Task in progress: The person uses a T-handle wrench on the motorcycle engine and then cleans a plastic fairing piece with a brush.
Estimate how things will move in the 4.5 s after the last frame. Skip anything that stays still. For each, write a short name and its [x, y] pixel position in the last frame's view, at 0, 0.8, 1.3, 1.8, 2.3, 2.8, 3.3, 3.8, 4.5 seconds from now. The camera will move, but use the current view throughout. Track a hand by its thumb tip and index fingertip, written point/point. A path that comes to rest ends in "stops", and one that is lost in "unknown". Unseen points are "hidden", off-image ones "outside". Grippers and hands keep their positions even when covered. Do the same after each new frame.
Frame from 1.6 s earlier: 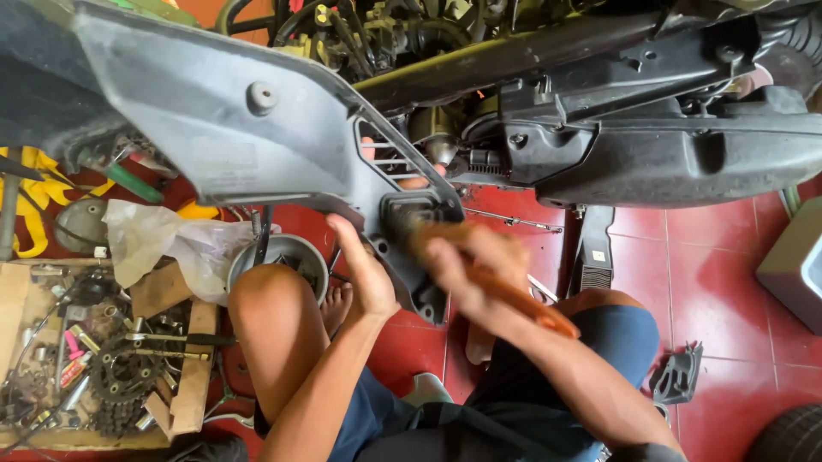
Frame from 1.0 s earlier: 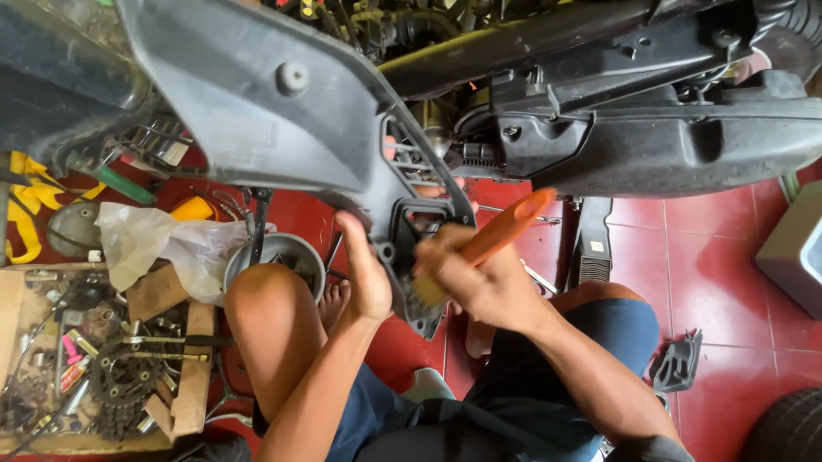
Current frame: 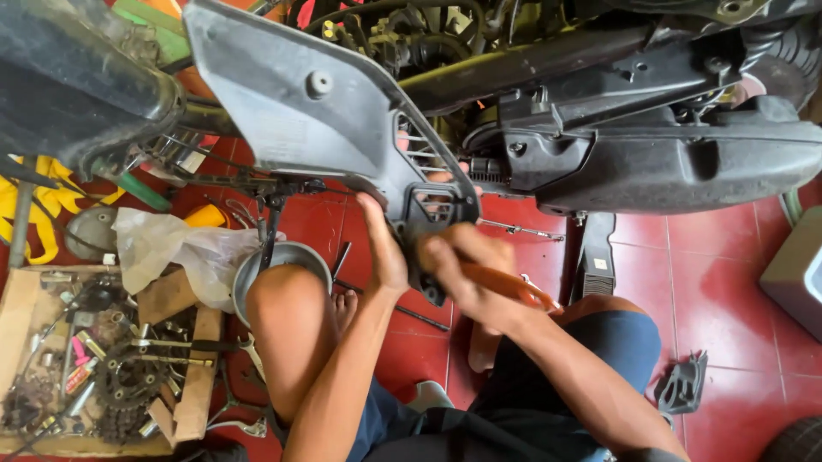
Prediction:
dark grey plastic fairing panel: [334, 135] [248, 177] [231, 176] [284, 158] [334, 149] [250, 163] [262, 147] [259, 137] [244, 166]
orange-handled paintbrush: [485, 276] [484, 243] [501, 236] [484, 277] [549, 252] [503, 241] [472, 259] [493, 231] [474, 283]
left hand: [371, 175]/[400, 156] [344, 228]/[355, 209] [337, 219]/[346, 184] [381, 207]/[409, 181] [391, 236]/[410, 216] [395, 242]/[423, 229] [359, 214]/[378, 191] [330, 194]/[332, 176] [339, 212]/[384, 202]
right hand: [434, 238]/[430, 252] [453, 214]/[445, 237] [467, 207]/[454, 233] [447, 240]/[433, 242] [520, 211]/[499, 202] [473, 199]/[460, 215] [434, 236]/[428, 257] [452, 232]/[453, 252] [430, 257]/[437, 283]

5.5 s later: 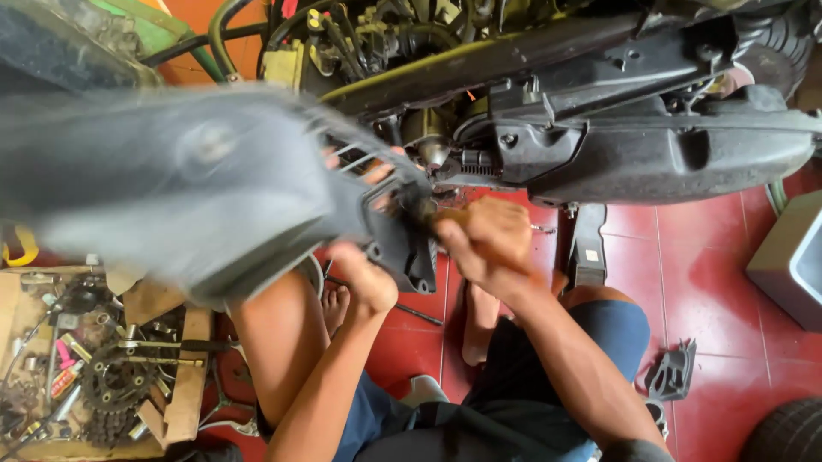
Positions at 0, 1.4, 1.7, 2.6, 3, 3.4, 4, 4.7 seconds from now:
dark grey plastic fairing panel: [218, 199] [427, 159] [467, 177] [414, 174] [453, 198] [514, 264] [482, 235] [453, 225]
orange-handled paintbrush: [482, 237] [554, 207] [644, 209] [509, 248] [573, 221] [667, 196] [632, 201] [567, 197]
left hand: [328, 254]/[353, 235] [429, 213]/[432, 207] [445, 235]/[452, 226] [403, 198]/[379, 162] [435, 233]/[420, 178] [488, 296]/[489, 231] [472, 275]/[450, 206] [467, 275]/[432, 203]
right hand: [459, 218]/[460, 232] [511, 211]/[511, 220] [623, 146]/[583, 177] [467, 264]/[471, 247] [508, 236]/[516, 214] [632, 186]/[628, 179] [595, 178]/[618, 172] [531, 170]/[545, 166]

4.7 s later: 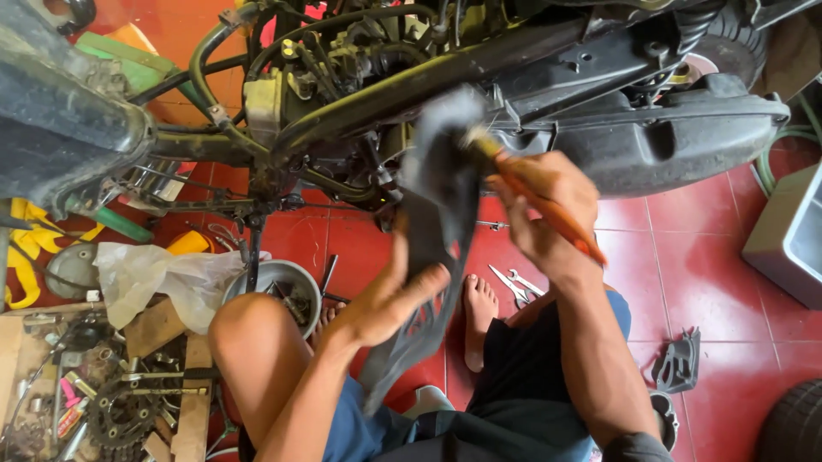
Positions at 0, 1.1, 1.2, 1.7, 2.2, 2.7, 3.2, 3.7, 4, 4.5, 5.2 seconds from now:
dark grey plastic fairing panel: [430, 231] [438, 231] [423, 227] [339, 169] [318, 173] [235, 183] [184, 206] [202, 192] [257, 189] [367, 191] [365, 200]
orange-handled paintbrush: [533, 195] [570, 202] [511, 227] [439, 297] [468, 257] [431, 280] [434, 266] [459, 222] [447, 265] [459, 158] [511, 261]
left hand: [447, 277]/[411, 211] [439, 265]/[414, 200] [415, 247]/[395, 208] [330, 217]/[312, 190] [316, 222]/[301, 199] [263, 214]/[263, 210] [250, 260]/[260, 234] [244, 220]/[237, 209] [299, 224]/[211, 206] [354, 217]/[351, 189] [344, 212]/[349, 177]
right hand: [496, 171]/[509, 167] [532, 178]/[554, 170] [464, 217]/[480, 214] [426, 320]/[439, 297] [423, 259]/[428, 259] [400, 277]/[405, 281] [408, 266]/[415, 278] [454, 217]/[454, 222] [435, 256]/[428, 223] [460, 201]/[459, 171] [469, 296]/[441, 257]

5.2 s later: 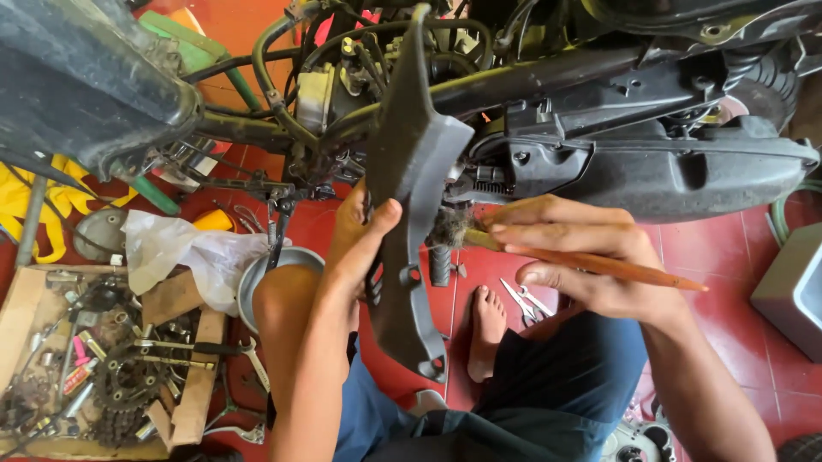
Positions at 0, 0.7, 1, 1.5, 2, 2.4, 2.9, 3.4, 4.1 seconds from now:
dark grey plastic fairing panel: [414, 193] [372, 162] [407, 171] [441, 174] [459, 185] [456, 174] [406, 161] [340, 160] [324, 187]
orange-handled paintbrush: [565, 257] [569, 289] [532, 281] [505, 347] [541, 304] [460, 316] [465, 316] [436, 319] [482, 310]
left hand: [398, 199]/[398, 170] [378, 179]/[358, 160] [390, 200]/[368, 225] [379, 206]/[417, 240] [417, 223]/[458, 233] [393, 242]/[452, 218] [323, 216]/[393, 221] [363, 207]/[346, 195] [299, 189]/[310, 165]
right hand: [521, 285]/[498, 247] [539, 319]/[528, 311] [496, 292]/[485, 281] [468, 317]/[464, 281] [509, 213]/[505, 210] [444, 283]/[440, 268] [493, 386]/[428, 311] [431, 322]/[410, 298] [476, 332]/[461, 306]

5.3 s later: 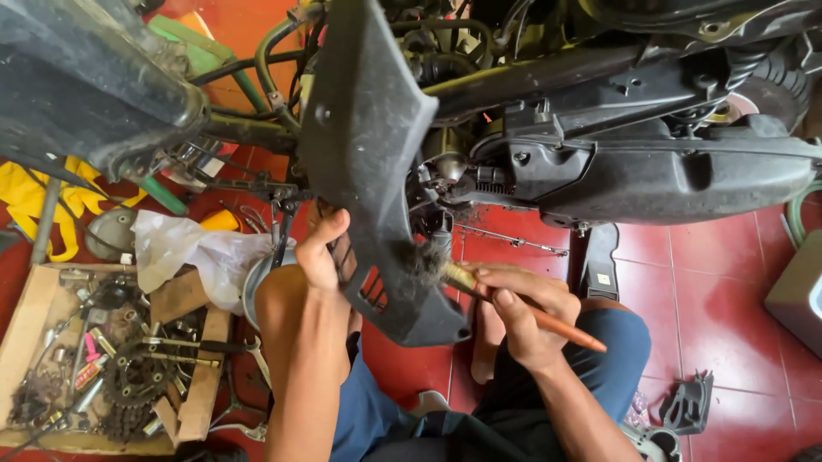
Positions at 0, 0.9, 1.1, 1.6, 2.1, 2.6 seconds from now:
dark grey plastic fairing panel: [370, 173] [388, 208] [411, 206] [405, 177] [424, 196] [437, 211]
orange-handled paintbrush: [507, 302] [498, 325] [585, 236] [563, 189] [527, 173] [545, 226]
left hand: [349, 214]/[346, 179] [353, 201]/[380, 202] [372, 204]/[391, 184] [401, 219]/[386, 205] [405, 274]/[403, 216] [420, 288]/[425, 202]
right hand: [506, 295]/[483, 290] [484, 313]/[449, 283] [576, 262]/[532, 188] [538, 179]/[528, 156] [488, 185]/[473, 157] [544, 208]/[508, 198]

